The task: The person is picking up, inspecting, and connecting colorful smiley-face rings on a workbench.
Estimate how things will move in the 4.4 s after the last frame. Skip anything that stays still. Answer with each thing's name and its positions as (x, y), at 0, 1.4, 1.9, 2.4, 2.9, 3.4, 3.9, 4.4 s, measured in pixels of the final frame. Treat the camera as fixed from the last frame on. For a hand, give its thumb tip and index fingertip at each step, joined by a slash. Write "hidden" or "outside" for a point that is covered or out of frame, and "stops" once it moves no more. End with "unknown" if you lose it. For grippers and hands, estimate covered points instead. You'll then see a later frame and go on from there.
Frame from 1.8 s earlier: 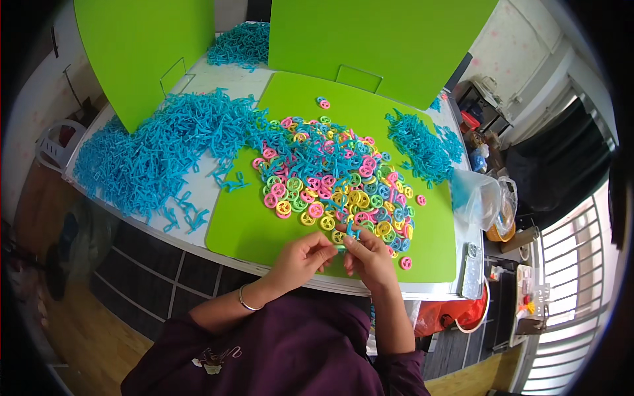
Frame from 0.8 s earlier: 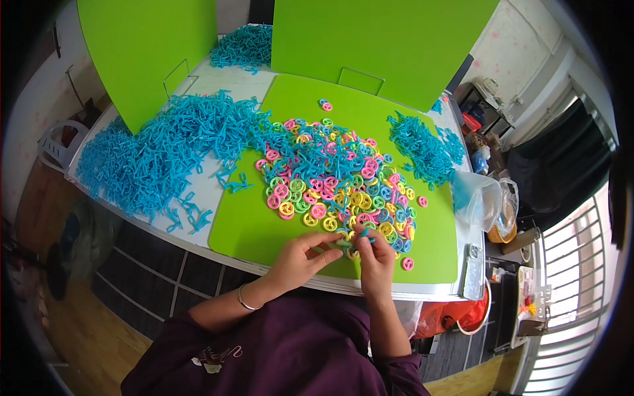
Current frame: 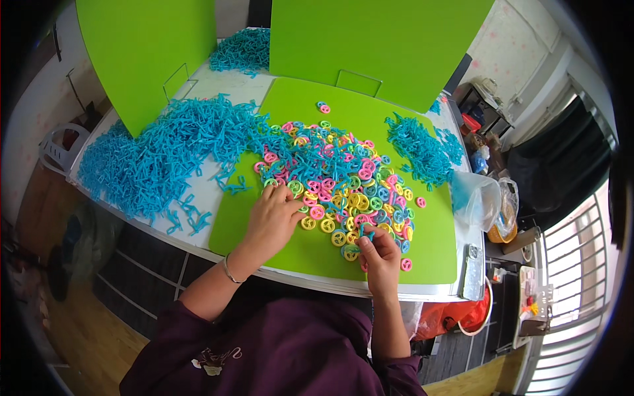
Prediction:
green plastic ring: (302, 209) (327, 236) hidden hidden hidden hidden hidden hidden
pink plastic ring: (271, 204) (271, 204) (271, 204) (284, 221) (292, 215) (314, 229) (318, 229) (320, 230)
blue plastic connector: hidden hidden hidden hidden (334, 207) (323, 236) stops
left hand: (302, 215)/(302, 204) (321, 236)/(329, 224) (279, 211)/(275, 197) (291, 225)/(288, 213) (291, 217)/(293, 205) (308, 226)/(315, 219) (309, 224)/(316, 221) (312, 229)/(318, 223)
right hand: (363, 237)/(363, 228) (336, 247)/(337, 231) (390, 322)/(393, 302) (353, 239)/(350, 222) (331, 217)/(334, 209) (321, 241)/(324, 230) (322, 240)/(325, 223) (325, 241)/(326, 223)

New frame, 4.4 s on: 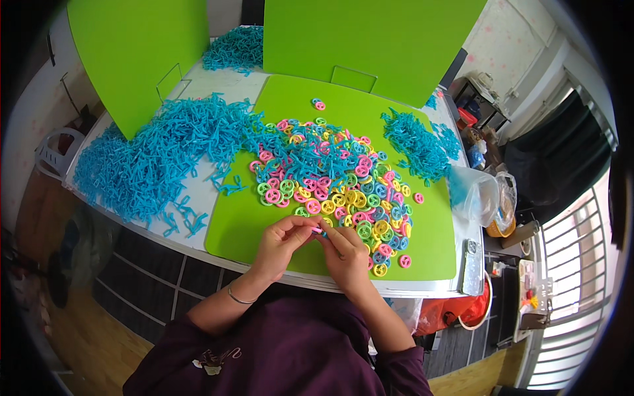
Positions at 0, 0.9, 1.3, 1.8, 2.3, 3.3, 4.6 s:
pink plastic ring: (317, 230) (337, 270) (340, 271) (328, 274) (328, 270) (333, 272) hidden
blue plastic connector: (323, 235) (336, 256) (339, 256) (328, 259) (330, 258) (333, 257) hidden
pink plastic ring: hidden (294, 223) (295, 236) (313, 252) (318, 253) (325, 244) hidden
left hand: (309, 228)/(314, 222) (295, 229)/(292, 218) (293, 236)/(290, 221) (314, 238)/(313, 243) (314, 239)/(311, 247) (317, 242)/(316, 250) (305, 228)/(311, 225)
right hand: (322, 240)/(322, 221) (339, 247)/(333, 243) (337, 245)/(333, 242) (325, 252)/(320, 246) (325, 247)/(321, 244) (333, 239)/(326, 231) (336, 187)/(333, 177)

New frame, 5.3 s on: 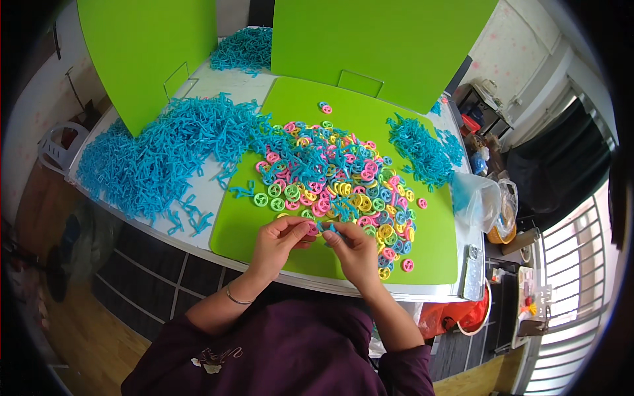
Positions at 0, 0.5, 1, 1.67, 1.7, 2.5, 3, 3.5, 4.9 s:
pink plastic ring: (311, 229) (310, 229) (311, 233) (310, 241) (313, 238) (332, 266) (345, 269) (341, 266) (326, 270)
blue plastic connector: (325, 228) (316, 236) (318, 236) (309, 246) (312, 247) (336, 249) (347, 254) (344, 251) (330, 257)
pink plastic ring: hidden hidden hidden hidden hidden (303, 223) (321, 224) (326, 237) (324, 242)
left hand: (305, 225)/(310, 222) (303, 229)/(307, 225) (303, 230)/(307, 225) (303, 228)/(309, 223) (304, 229)/(310, 225) (302, 233)/(298, 222) (314, 227)/(314, 220) (322, 238)/(325, 230) (317, 239)/(322, 236)
right hand: (326, 235)/(325, 226) (320, 241)/(320, 226) (317, 243)/(318, 226) (329, 254)/(320, 238) (329, 258)/(312, 250) (336, 246)/(336, 239) (347, 237)/(345, 233) (346, 237)/(340, 233) (326, 247)/(324, 240)

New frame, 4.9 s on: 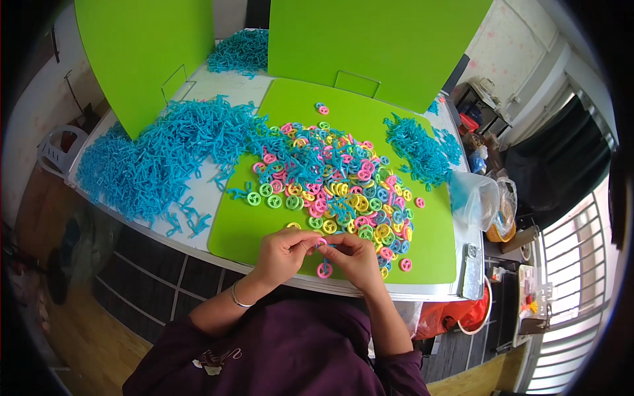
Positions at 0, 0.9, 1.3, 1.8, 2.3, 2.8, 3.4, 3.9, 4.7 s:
pink plastic ring: (324, 270) (321, 258) (322, 255) (318, 262) hidden hidden hidden hidden hidden
yellow plastic ring: (293, 227) (293, 227) (293, 227) (293, 227) (293, 227) (303, 232) (318, 229) (320, 235) (315, 234)
blue plastic connector: hidden hidden hidden hidden hidden hidden (344, 228) (340, 235) (316, 250)
left hand: (314, 239)/(319, 236) (316, 238)/(319, 231) (316, 249)/(317, 236) (309, 232)/(315, 222) (314, 240)/(311, 219) (305, 240)/(300, 225) (312, 229)/(315, 224) (315, 237)/(317, 229) (307, 235)/(310, 229)
right hand: (323, 247)/(321, 240) (325, 245)/(331, 235) (326, 249)/(331, 238) (323, 249)/(324, 236) (411, 332)/(407, 311) (337, 215)/(336, 201) (340, 231)/(333, 216) (337, 227)/(330, 222) (320, 241)/(319, 235)

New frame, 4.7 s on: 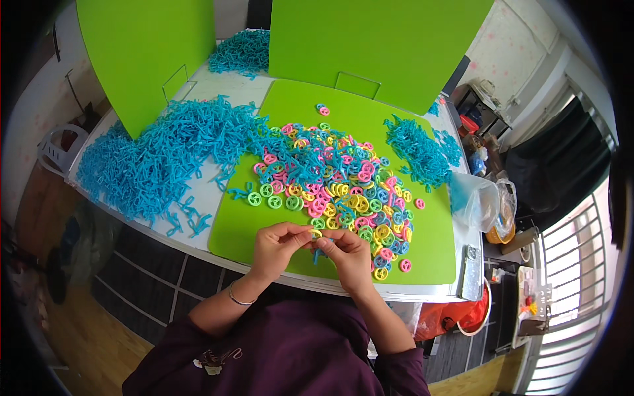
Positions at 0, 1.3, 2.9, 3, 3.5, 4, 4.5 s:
yellow plastic ring: (316, 234) (316, 229) (339, 256) (339, 257) (342, 252) (323, 257) hidden
blue plastic connector: (317, 250) (318, 248) (352, 243) (352, 243) (353, 237) (333, 246) (329, 247)
yellow plastic ring: hidden hidden (301, 198) (302, 198) (319, 213) (322, 240) (322, 240)
left hand: (308, 235)/(311, 229) (308, 229)/(311, 224) (304, 203)/(303, 197) (305, 203)/(302, 199) (314, 212)/(314, 210) (315, 237)/(319, 233) (314, 237)/(318, 233)
right hand: (321, 241)/(320, 235) (327, 233)/(321, 231) (340, 247)/(340, 237) (340, 246)/(341, 236) (346, 240)/(345, 230) (325, 251)/(327, 236) (324, 251)/(327, 233)

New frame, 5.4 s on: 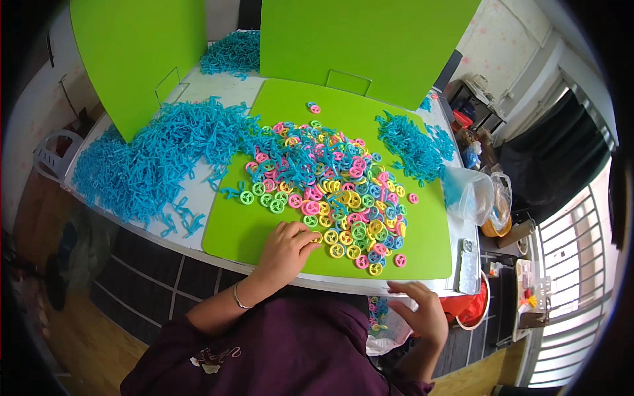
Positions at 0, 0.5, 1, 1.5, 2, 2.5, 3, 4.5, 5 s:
yellow plastic ring: (316, 238) (310, 234) (303, 229) (304, 234) (303, 233) (304, 234) (310, 228) hidden hidden
blue plastic connector: hidden (334, 199) (337, 219) (314, 239) (315, 238) (316, 236) (324, 234) (344, 222) (329, 229)
left hand: (317, 245)/(317, 235) (306, 230)/(303, 230) (294, 219)/(304, 221) (300, 224)/(301, 233) (299, 222)/(298, 235) (296, 224)/(296, 235) (296, 227)/(300, 234) (322, 213)/(323, 211) (313, 219)/(316, 212)
right hand: (390, 304)/(392, 283) (329, 206)/(334, 190) (341, 221)/(342, 219) (312, 242)/(316, 235) (311, 238)/(316, 233) (314, 234)/(317, 233) (322, 230)/(324, 226) (338, 226)/(341, 215) (325, 233)/(328, 222)

